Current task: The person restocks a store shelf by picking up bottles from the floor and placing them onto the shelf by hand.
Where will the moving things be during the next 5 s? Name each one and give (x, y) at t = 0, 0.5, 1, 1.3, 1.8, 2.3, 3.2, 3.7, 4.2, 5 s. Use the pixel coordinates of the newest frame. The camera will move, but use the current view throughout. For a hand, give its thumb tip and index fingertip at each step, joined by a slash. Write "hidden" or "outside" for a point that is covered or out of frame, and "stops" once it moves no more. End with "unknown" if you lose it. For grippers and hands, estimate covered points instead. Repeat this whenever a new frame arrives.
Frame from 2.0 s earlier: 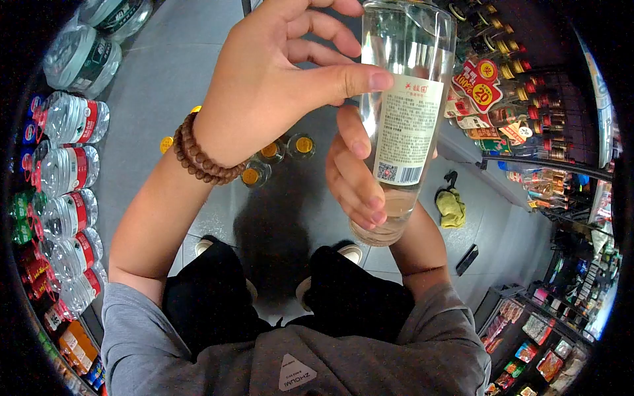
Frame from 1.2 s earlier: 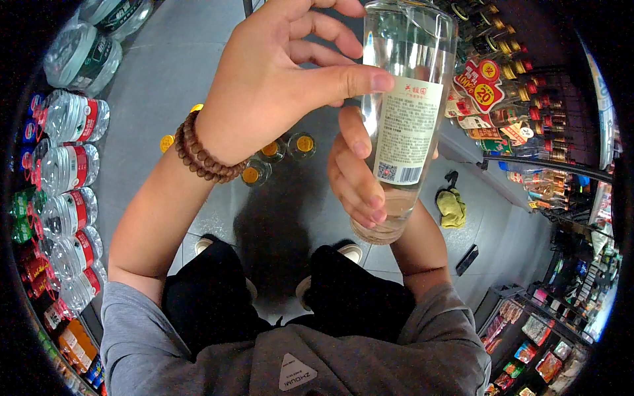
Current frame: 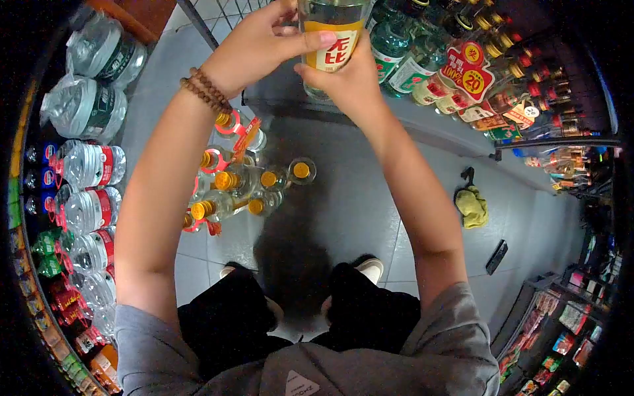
clear liquor bottle with yellow label: (331, 40) (322, 35) (322, 33) (326, 35) (328, 40) (327, 36) (333, 19) stops
left hand: (328, 37)/(319, 17) (333, 39)/(321, 10) (329, 40)/(319, 12) (330, 38)/(319, 13) (312, 73)/(296, 52) (311, 71)/(308, 66) (312, 36)/(322, 38) (240, 85)/(256, 84) (181, 154)/(187, 149) (200, 191)/(194, 154)
right hand: (296, 68)/(337, 27) (293, 56)/(329, 30) (299, 54)/(331, 30) (301, 53)/(336, 30) (318, 90)/(348, 63) (307, 101)/(337, 65) (320, 64)/(338, 39) (318, 95)/(321, 67) (248, 191)/(215, 169) (246, 195)/(217, 181)

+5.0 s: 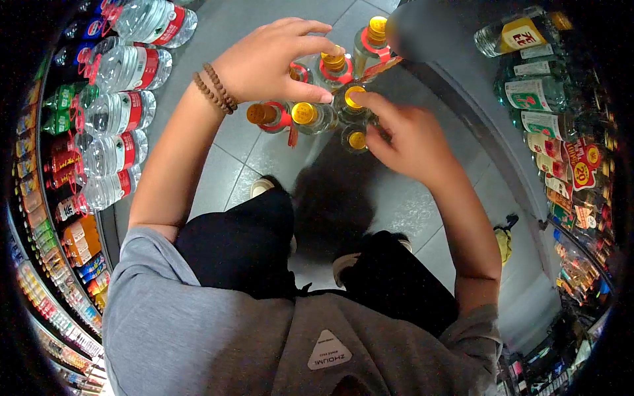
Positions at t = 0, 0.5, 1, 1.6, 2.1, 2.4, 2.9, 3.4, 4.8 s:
clear liquor bottle with yellow label: (518, 35) (518, 35) (518, 35) (520, 24) (528, 19) (531, 19) stops
left hand: (319, 93)/(334, 49) (317, 84)/(335, 48) (494, 50)/(481, 14) (505, 41)/(495, 13) (511, 32)/(503, 10) (513, 31)/(502, 8) (510, 25)/(506, 7) (507, 20)/(506, 2) (331, 71)/(334, 62)
right hand: (373, 128)/(353, 95) (376, 124)/(360, 93) (476, 63)/(503, 57) (474, 37)/(510, 46) (472, 28)/(509, 36) (479, 19)/(515, 34) (478, 12)/(517, 29) (481, 13)/(517, 27) (367, 122)/(360, 83)

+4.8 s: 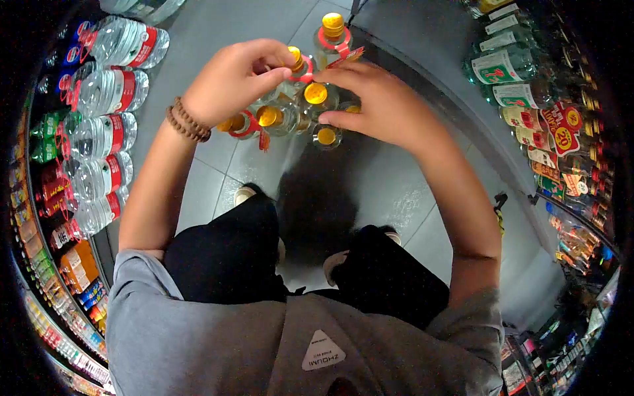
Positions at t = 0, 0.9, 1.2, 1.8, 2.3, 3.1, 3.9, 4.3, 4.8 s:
clear liquor bottle with yellow label: (319, 101) (316, 100) (322, 84) (460, 34) (481, 16) (479, 17) (475, 16) (484, 8) (489, 4)
left hand: (286, 72)/(289, 63) (273, 87)/(301, 66) (293, 102)/(313, 50) (430, 101)/(430, 14) (489, 52)/(475, 2) (485, 44)/outside (456, 42)/(448, 9) (464, 30)/(453, 4) (470, 23)/outside
right hand: (328, 116)/(316, 79) (315, 105)/(314, 78) (333, 88)/(326, 53) unknown

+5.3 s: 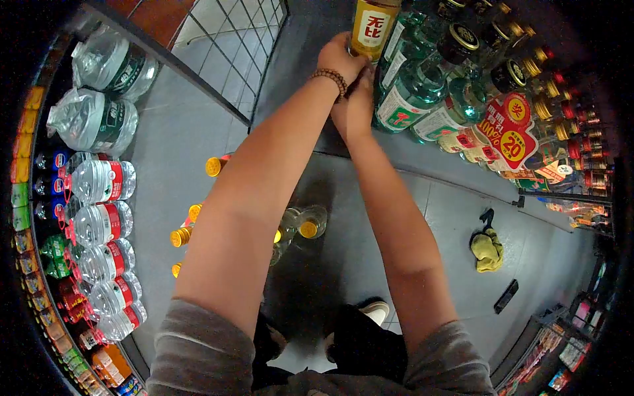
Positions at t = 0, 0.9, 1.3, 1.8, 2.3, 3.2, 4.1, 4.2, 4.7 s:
clear liquor bottle with yellow label: (240, 245) (240, 245) (240, 245) (240, 245) (230, 246) (211, 227) (227, 302) (233, 293) (235, 309)
left hand: (367, 59)/(351, 35) (323, 81)/(321, 62) (189, 208)/(197, 192) (162, 232)/(164, 233) (162, 246)/(169, 239) (212, 293)/(153, 224) (184, 367)/(235, 299) (192, 367)/(228, 290) (190, 366)/(248, 307)
right hand: (328, 80)/(365, 61) (330, 107)/(350, 80) (282, 173)/(281, 158) (214, 272)/(199, 250) (212, 268)/(205, 251) (125, 275)/(120, 223) (175, 318)/(153, 278) (187, 261)/(185, 239) (182, 384)/(127, 237)

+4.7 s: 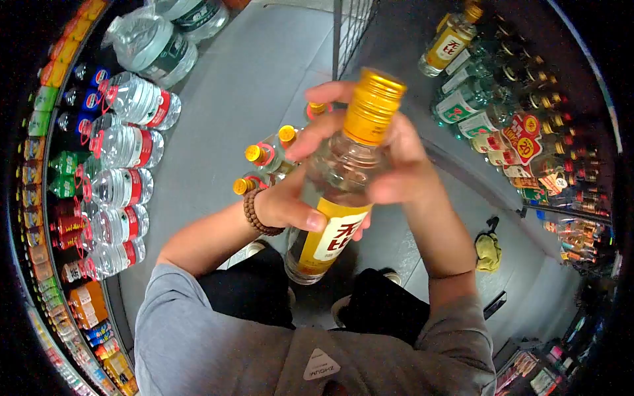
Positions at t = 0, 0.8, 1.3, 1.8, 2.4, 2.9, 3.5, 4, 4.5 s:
clear liquor bottle with yellow label: (337, 203) (409, 75) (423, 70) (422, 65) (434, 67) (435, 71) (433, 69) (442, 59) (445, 58)
left hand: (318, 227)/(372, 187) (435, 116)/(409, 34) (431, 93)/(420, 40) (421, 75)/(406, 45) (429, 81)/(423, 53) (430, 81)/(419, 56) (421, 91)/(411, 63) (427, 80)/(422, 53) (430, 78)/(423, 53)
right hand: (378, 195)/(311, 91) (419, 100)/(463, 40) (418, 73)/(438, 45) (408, 60)/(446, 56) (420, 59)/(456, 63) (429, 81)/(460, 76) (392, 121)/(418, 101) (400, 103)/(426, 89) (403, 100)/(429, 88)

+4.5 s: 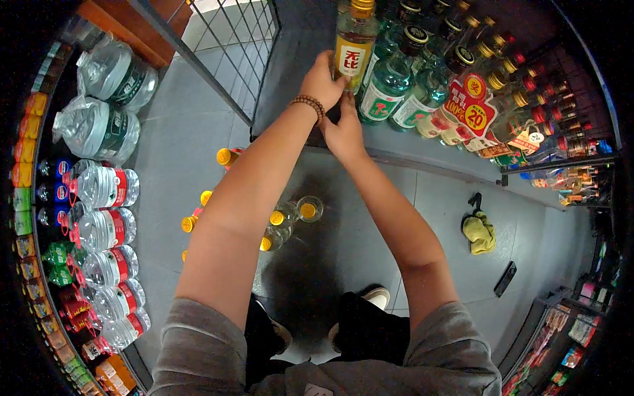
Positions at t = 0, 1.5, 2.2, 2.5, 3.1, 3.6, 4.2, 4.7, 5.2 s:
clear liquor bottle with yellow label: (354, 49) (355, 49) (365, 30) (357, 51) stops
gold-capped bottle with red price tag: (223, 253) (223, 253) (223, 253) (223, 253) (223, 253) (196, 260) (156, 308) (187, 227) (325, 92)
left hand: (346, 78)/(331, 54) (353, 74)/(332, 51) (351, 71)/(332, 48) (319, 104)/(325, 92) (186, 252)/(180, 243) (208, 252)/(194, 246) (162, 303)/(148, 292) (141, 222)/(120, 176) (335, 82)/(316, 41)
right hand: (321, 116)/(348, 89) (312, 120)/(343, 88) (312, 116)/(340, 91) (323, 133)/(336, 108) (265, 202)/(268, 194) (267, 215)/(268, 207) (263, 237)/(251, 226) (249, 235)/(243, 161) (308, 132)/(337, 92)

